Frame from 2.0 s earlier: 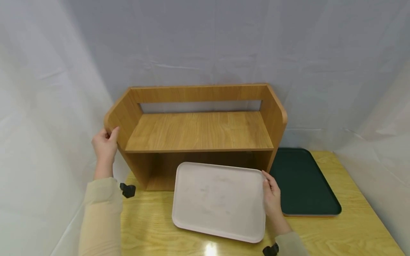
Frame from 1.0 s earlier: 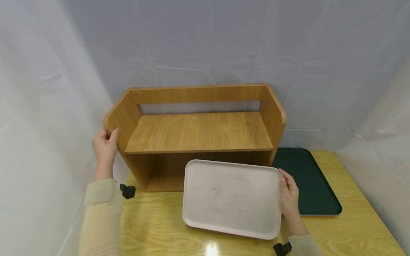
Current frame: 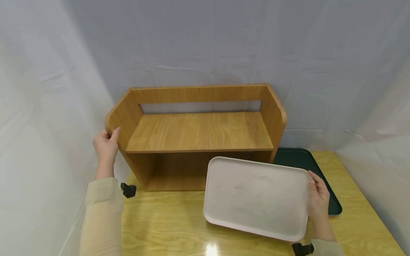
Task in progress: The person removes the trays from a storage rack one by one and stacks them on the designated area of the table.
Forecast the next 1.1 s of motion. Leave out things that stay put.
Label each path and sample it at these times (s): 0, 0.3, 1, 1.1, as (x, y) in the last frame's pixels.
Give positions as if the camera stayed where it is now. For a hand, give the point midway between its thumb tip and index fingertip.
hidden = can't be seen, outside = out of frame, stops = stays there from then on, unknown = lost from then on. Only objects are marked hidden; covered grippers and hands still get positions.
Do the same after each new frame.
off-white plastic tray: (257, 197) (263, 197) (276, 195) hidden
right hand: (301, 173) (308, 175) (326, 180) unknown

